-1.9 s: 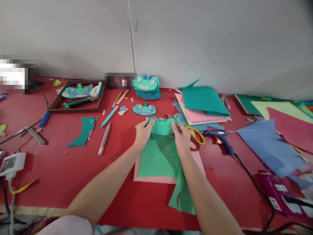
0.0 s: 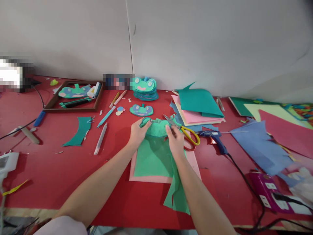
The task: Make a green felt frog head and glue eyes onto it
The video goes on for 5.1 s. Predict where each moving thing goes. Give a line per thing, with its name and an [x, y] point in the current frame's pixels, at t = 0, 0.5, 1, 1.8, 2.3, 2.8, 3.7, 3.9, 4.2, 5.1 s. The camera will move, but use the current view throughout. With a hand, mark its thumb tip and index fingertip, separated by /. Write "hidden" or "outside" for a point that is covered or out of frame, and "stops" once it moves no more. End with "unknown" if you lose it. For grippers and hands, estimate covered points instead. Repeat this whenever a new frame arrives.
left hand: [152, 121]/[151, 123] [150, 120]/[150, 121] [150, 120]/[152, 124] [150, 120]/[146, 129] [154, 123]/[154, 126] [150, 121]/[151, 128] [148, 119]/[150, 124] [151, 121]/[151, 125] [152, 121]/[151, 123] [151, 121]/[152, 127]

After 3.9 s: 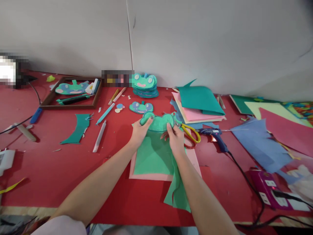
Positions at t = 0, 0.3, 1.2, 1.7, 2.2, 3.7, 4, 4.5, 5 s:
green felt frog head: [157, 123] [156, 123] [159, 124] [164, 127] [163, 128] [165, 121] [162, 117] [159, 122] [161, 123]
left hand: [151, 118]/[151, 122] [152, 119]/[151, 120] [151, 118]/[152, 124] [155, 121]/[152, 130] [161, 126]/[157, 127] [163, 127]/[159, 127] [158, 122]/[156, 126] [159, 124]/[156, 133] [158, 124]/[155, 131]
right hand: [168, 124]/[168, 132] [163, 126]/[163, 130] [169, 124]/[167, 128] [173, 124]/[172, 123] [167, 126]/[167, 122] [176, 123]/[172, 124] [167, 126]/[174, 116] [163, 129]/[161, 125] [168, 128]/[165, 127]

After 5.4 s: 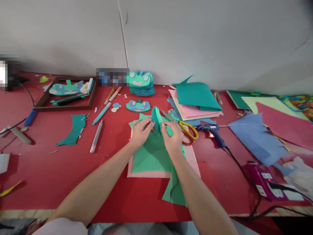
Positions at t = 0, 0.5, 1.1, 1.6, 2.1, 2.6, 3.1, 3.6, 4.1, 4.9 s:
green felt frog head: [157, 120] [157, 120] [158, 120] [157, 116] [152, 118] [150, 116] [156, 121] [156, 122] [154, 122] [166, 116]
left hand: [154, 122]/[150, 129] [154, 122]/[150, 129] [153, 122]/[150, 128] [147, 116]/[149, 123] [145, 114]/[141, 127] [143, 114]/[139, 106] [159, 127]/[158, 122] [155, 124]/[155, 125] [148, 118]/[149, 113] [149, 118]/[150, 118]

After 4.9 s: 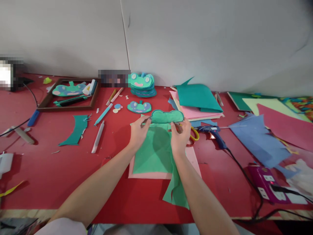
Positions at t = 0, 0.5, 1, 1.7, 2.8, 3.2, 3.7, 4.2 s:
left hand: [151, 119]/[151, 119] [153, 121]/[154, 119] [155, 123]/[157, 123] stops
right hand: [174, 122]/[182, 117] [166, 125]/[167, 122] [160, 127]/[163, 124] [161, 127]/[164, 125] stops

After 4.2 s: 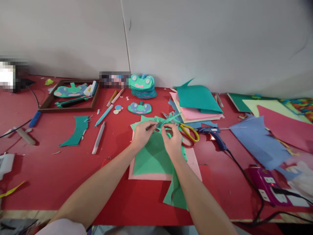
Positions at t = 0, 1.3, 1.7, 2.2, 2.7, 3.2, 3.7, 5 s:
left hand: [157, 125]/[158, 124] [156, 126]/[158, 125] [157, 126]/[159, 124] [157, 125]/[158, 125] [152, 120]/[152, 121] [157, 123]/[157, 123] [155, 123]/[155, 122] [151, 120]/[152, 123]
right hand: [164, 128]/[164, 127] [163, 128]/[164, 127] [164, 128]/[164, 127] [165, 128]/[164, 127] [167, 125]/[162, 128] stops

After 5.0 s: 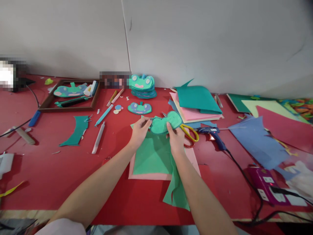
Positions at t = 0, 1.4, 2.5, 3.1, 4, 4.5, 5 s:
green felt frog head: [165, 123] [169, 122] [150, 140] stops
small blue felt circle: [118, 107] [118, 107] [118, 107] [118, 107] hidden hidden [127, 123]
small cream felt circles: [116, 112] [116, 112] [116, 112] [116, 112] hidden hidden [125, 128]
left hand: [151, 120]/[152, 123] [159, 127]/[156, 127] [140, 140]/[142, 130] [160, 166]/[156, 144] [122, 112]/[123, 107] [124, 118]/[127, 114] [124, 121]/[126, 117]
right hand: [168, 124]/[167, 131] [173, 123]/[170, 125] [161, 138]/[164, 140] [162, 141]/[157, 135] stops

